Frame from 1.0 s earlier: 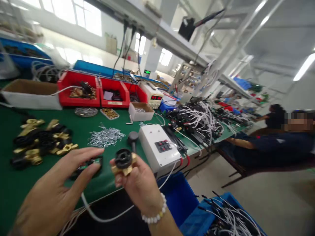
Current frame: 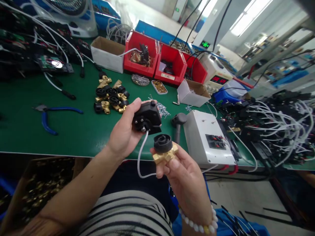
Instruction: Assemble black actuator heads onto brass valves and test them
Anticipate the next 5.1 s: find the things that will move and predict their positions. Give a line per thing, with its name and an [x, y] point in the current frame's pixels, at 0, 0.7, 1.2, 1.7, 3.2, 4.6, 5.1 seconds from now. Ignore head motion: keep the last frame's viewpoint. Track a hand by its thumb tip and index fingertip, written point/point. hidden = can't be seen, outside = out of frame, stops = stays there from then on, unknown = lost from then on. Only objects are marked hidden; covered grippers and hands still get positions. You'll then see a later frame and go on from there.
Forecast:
black actuator head with white cable: [148, 117] [157, 124] [167, 122] [160, 135] [151, 130] [153, 140] [154, 141]
brass valve with black collar: [165, 152] [163, 148] [169, 147] [163, 154] [154, 143] [159, 162] [159, 165]
small metal retaining pin: hidden hidden hidden hidden [172, 106] [160, 142] [158, 145]
left hand: [140, 98]/[156, 102] [163, 121]/[167, 95] [167, 151]/[162, 112] [162, 156]/[156, 130] [154, 146]/[149, 124] [157, 164]/[155, 128] [157, 165]/[156, 130]
right hand: [169, 155]/[162, 141] [163, 147]/[160, 138] [190, 138]/[176, 129] unknown

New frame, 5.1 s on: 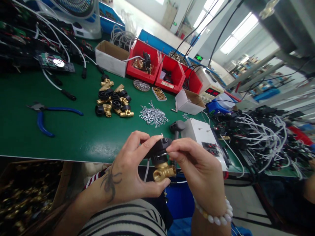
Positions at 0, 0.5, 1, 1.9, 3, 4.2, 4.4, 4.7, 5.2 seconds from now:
black actuator head with white cable: [159, 148] [157, 138] [156, 140] [156, 140] [157, 141] [154, 140] [157, 141] [158, 140] [155, 140]
brass valve with black collar: [164, 172] [160, 152] [158, 154] [157, 154] [158, 155] [155, 156] [160, 155] [160, 155] [156, 157]
dark rubber mallet: [178, 127] [178, 128] [312, 140] [264, 140] [248, 137] [170, 147] [232, 144] [228, 138] [170, 147]
left hand: [161, 172]/[162, 137] [160, 155]/[157, 132] [159, 157]/[159, 133] [157, 157]/[159, 132] [159, 158]/[161, 134] stops
right hand: [170, 150]/[167, 153] [173, 147]/[178, 141] [252, 171]/[220, 175] [223, 167]/[210, 177] [217, 165]/[210, 178] [193, 169]/[199, 181] [208, 169]/[204, 180] [206, 166]/[204, 179] [188, 168]/[195, 182]

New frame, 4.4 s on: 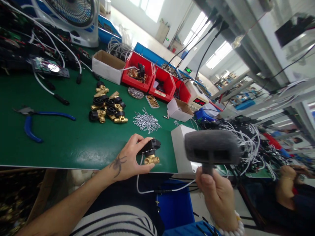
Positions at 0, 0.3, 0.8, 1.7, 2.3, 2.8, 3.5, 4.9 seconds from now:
black actuator head with white cable: [150, 146] [150, 146] [147, 145] [150, 153] [150, 145] [152, 147] [152, 148] [149, 147]
dark rubber mallet: [212, 149] [209, 143] [161, 152] [153, 141] [211, 146] [203, 150] [205, 148] [161, 156]
left hand: [152, 163]/[154, 140] [151, 163]/[154, 140] [152, 163]/[154, 140] [153, 165]/[152, 149] [153, 162]/[149, 144] [154, 163]/[153, 140] stops
right hand: [193, 171]/[191, 182] [192, 168]/[191, 181] [177, 172]/[184, 185] [154, 165]/[152, 152] [179, 164]/[175, 158] [194, 167]/[189, 187] [196, 167]/[191, 188] [179, 167]/[184, 187]

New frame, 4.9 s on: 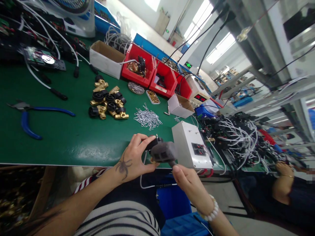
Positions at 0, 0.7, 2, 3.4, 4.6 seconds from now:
black actuator head with white cable: [152, 144] [152, 144] [152, 143] [184, 149] [160, 141]
brass valve with black collar: [154, 160] [153, 160] [153, 160] [182, 172] [161, 162]
dark rubber mallet: [164, 153] [167, 154] [165, 152] [184, 132] [184, 132]
left hand: [155, 160]/[156, 137] [155, 159]/[157, 138] [155, 158]/[156, 137] [173, 158]/[179, 159] [163, 164]/[154, 133]
right hand: [183, 164]/[186, 182] [181, 163]/[184, 182] [178, 163]/[182, 179] [189, 160]/[189, 139] [170, 147]/[164, 139]

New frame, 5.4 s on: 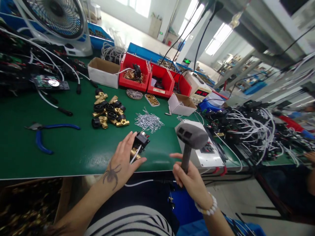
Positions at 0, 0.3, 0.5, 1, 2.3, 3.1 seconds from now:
black actuator head with white cable: [142, 140] [142, 140] [142, 141] [142, 140] [141, 139] [172, 146]
brass valve with black collar: [136, 153] [136, 154] [135, 154] [135, 154] [133, 152] [174, 170]
dark rubber mallet: [191, 137] [184, 146] [157, 152] [184, 148] [173, 136] [171, 133]
left hand: [144, 156]/[136, 131] [142, 158]/[136, 133] [142, 158]/[136, 134] [141, 156]/[136, 132] [144, 144]/[130, 125] [172, 148]/[164, 129]
right hand: [175, 161]/[173, 155] [187, 164]/[184, 183] [174, 165]/[180, 186] [183, 164]/[183, 184] [181, 160]/[177, 168] [180, 157]/[181, 140]

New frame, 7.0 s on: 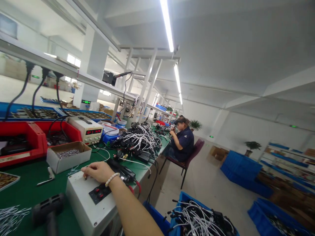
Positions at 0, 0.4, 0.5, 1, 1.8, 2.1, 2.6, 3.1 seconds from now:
right hand: [78, 170]/[83, 178] [77, 169]/[84, 176] [75, 168]/[83, 175] [71, 168]/[82, 176] [67, 181]/[76, 177] [68, 180]/[77, 177] [66, 183]/[76, 178] [68, 181]/[76, 178]

